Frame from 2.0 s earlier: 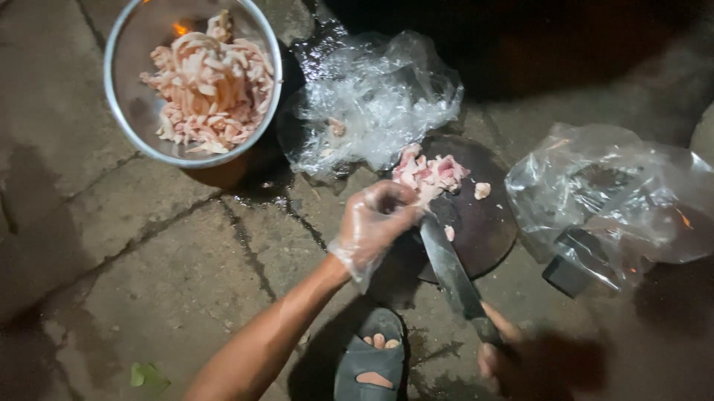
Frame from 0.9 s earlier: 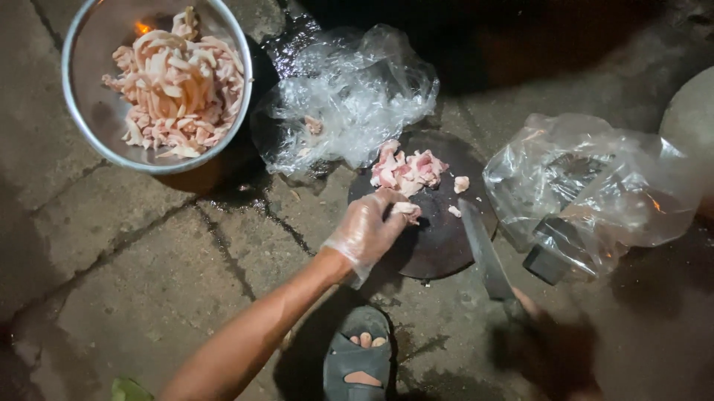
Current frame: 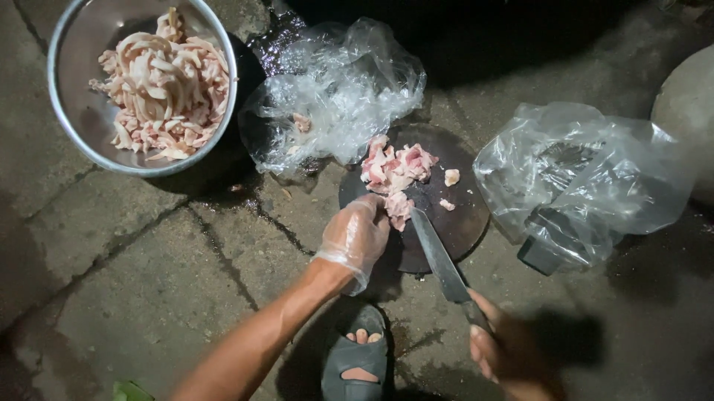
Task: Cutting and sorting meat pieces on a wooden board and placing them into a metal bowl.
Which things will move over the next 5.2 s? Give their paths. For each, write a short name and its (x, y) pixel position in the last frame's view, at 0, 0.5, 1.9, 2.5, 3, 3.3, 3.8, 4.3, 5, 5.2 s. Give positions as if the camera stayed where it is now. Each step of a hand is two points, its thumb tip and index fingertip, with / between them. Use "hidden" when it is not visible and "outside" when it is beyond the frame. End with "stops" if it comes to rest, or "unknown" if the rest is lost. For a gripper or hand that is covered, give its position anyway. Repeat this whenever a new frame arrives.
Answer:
kitchen knife: (448, 277) (469, 271) (476, 280) (479, 277) (479, 279) (478, 283) (465, 279) (448, 280) (452, 273) (443, 244)
pale fatty meat piece: (398, 208) (401, 208) (427, 219) (431, 216) (434, 215) (433, 224) (440, 213) (433, 217) (423, 218) (424, 218)
left hand: (380, 221)/(383, 214) (395, 218)/(399, 202) (426, 226)/(412, 214) (406, 223)/(411, 201) (418, 222)/(420, 216) (409, 257)/(397, 256) (431, 236)/(433, 217) (424, 238)/(422, 214) (423, 233)/(424, 216) (425, 241)/(427, 226)
right hand: (475, 330)/(469, 294) (472, 330)/(467, 292) (503, 334)/(508, 352) (510, 330)/(503, 297) (507, 334)/(505, 295) (513, 340)/(507, 315) (485, 342)/(489, 298) (452, 347)/(461, 300) (465, 340)/(467, 297) (454, 312)/(457, 268)

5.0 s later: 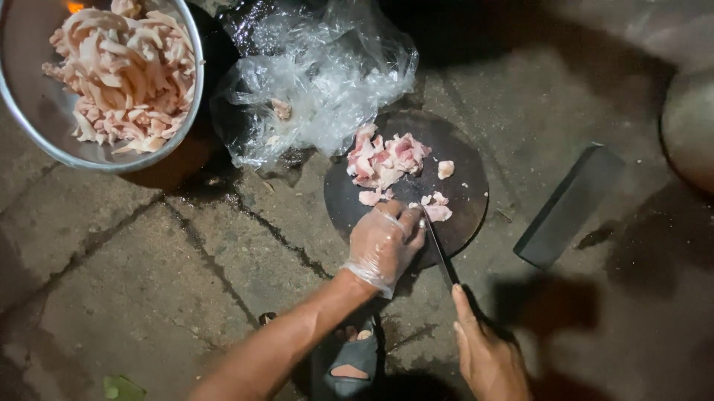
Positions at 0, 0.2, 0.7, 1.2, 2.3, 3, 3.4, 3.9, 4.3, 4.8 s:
kitchen knife: (445, 265) (436, 236) (452, 280) (459, 271) (449, 277) (429, 272) (422, 241) (432, 288) (432, 279) (451, 263)
pale fatty meat piece: (415, 209) (416, 210) (413, 211) (418, 228) (414, 223) (419, 219) (425, 225) (420, 219) (427, 224) (431, 212)
small meat scrap: (371, 197) (371, 197) (371, 197) (371, 197) (371, 197) (371, 197) (371, 197) (380, 195) (387, 194) (387, 199)
left hand: (415, 225)/(416, 208) (418, 234)/(420, 218) (403, 223)/(397, 190) (408, 221)/(425, 202) (387, 240)/(386, 212) (400, 236)/(406, 215) (400, 237)/(407, 222) (402, 205)/(403, 199) (364, 206)/(371, 173) (378, 221)/(377, 213)
right hand: (458, 333)/(460, 290) (447, 306)/(451, 262) (467, 355)/(472, 310) (470, 333)/(480, 290) (456, 347)/(468, 301) (440, 342)/(446, 295) (430, 309)/(440, 264) (453, 371)/(454, 325) (454, 349)/(457, 303) (459, 332)/(473, 288)

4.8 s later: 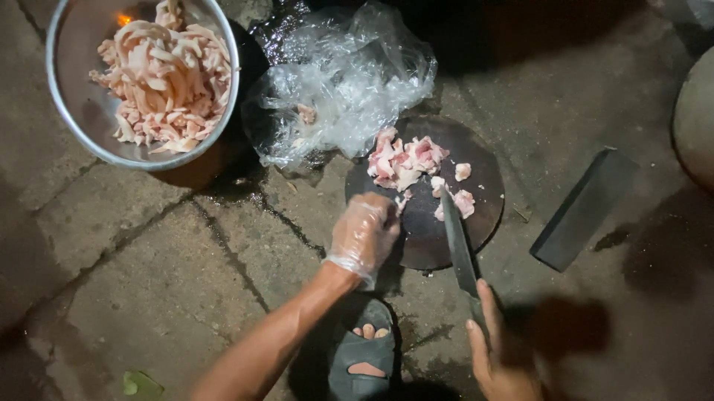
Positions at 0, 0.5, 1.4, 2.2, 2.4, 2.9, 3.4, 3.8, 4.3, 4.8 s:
kitchen knife: (463, 264) (498, 257) (505, 262) (477, 263) (447, 282) (456, 276) (430, 282) (426, 281) (455, 277) (459, 292)
pink meat chunk: (426, 154) (426, 154) (434, 159) (404, 214) (405, 215) (400, 225) (394, 217) (389, 216) (391, 212) hidden
left hand: (392, 222)/(391, 214) (400, 197)/(397, 171) (429, 155)/(425, 143) (395, 221)/(389, 207) (391, 212)/(393, 190) (403, 226)/(394, 230) (391, 223)/(387, 219) (386, 222)/(382, 218) (390, 219)/(389, 209) (429, 231)/(432, 211)
right hand: (472, 333)/(485, 288) (498, 325)/(517, 295) (491, 335)/(515, 294) (478, 334)/(501, 289) (461, 354)/(470, 308) (465, 344)/(476, 300) (446, 348)/(452, 304) (443, 348)/(450, 302) (459, 346)/(472, 302) (463, 359)/(474, 318)

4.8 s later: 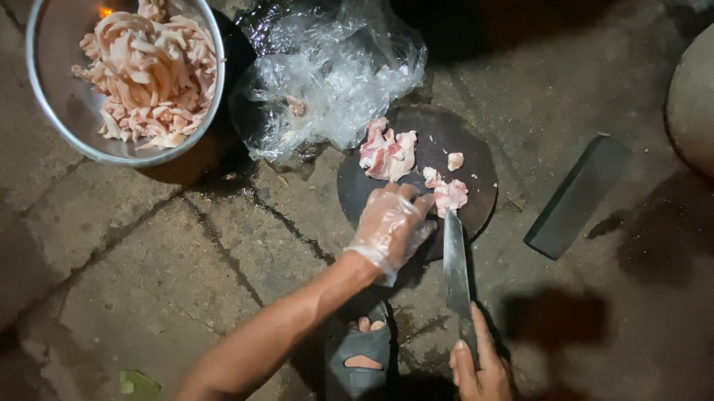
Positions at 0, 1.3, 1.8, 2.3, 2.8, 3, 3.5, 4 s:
kitchen knife: (456, 284) (435, 278) (451, 266) (451, 262) (425, 263) (425, 261) (417, 247) (425, 262)
left hand: (425, 223)/(428, 202) (368, 206)/(372, 190) (393, 221)/(392, 208) (400, 223)/(395, 208) (399, 226)/(400, 204) (397, 220)/(400, 205) (398, 225)/(395, 221) (388, 218)/(390, 208)
right hand: (460, 351)/(471, 309) (449, 346)/(455, 303) (459, 332)/(472, 287) (457, 331)/(467, 285) (440, 337)/(441, 292) (442, 338)/(440, 290) (437, 315)/(434, 272) (453, 333)/(447, 289)

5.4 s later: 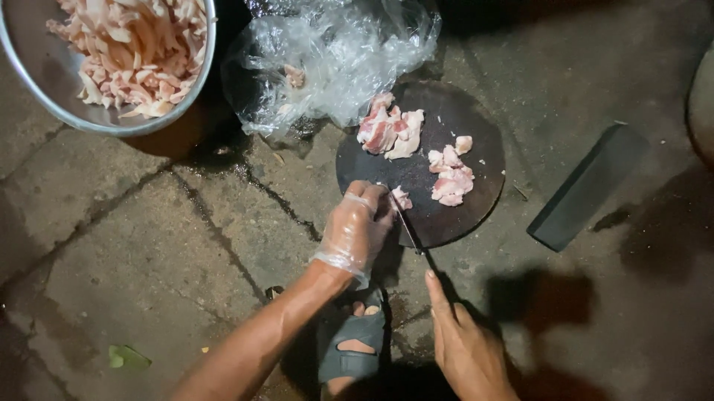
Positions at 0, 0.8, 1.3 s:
kitchen knife: (417, 245) (396, 194) (433, 237)
right hand: (438, 320)/(436, 272) (414, 252)/(409, 212) (458, 311)/(455, 266)

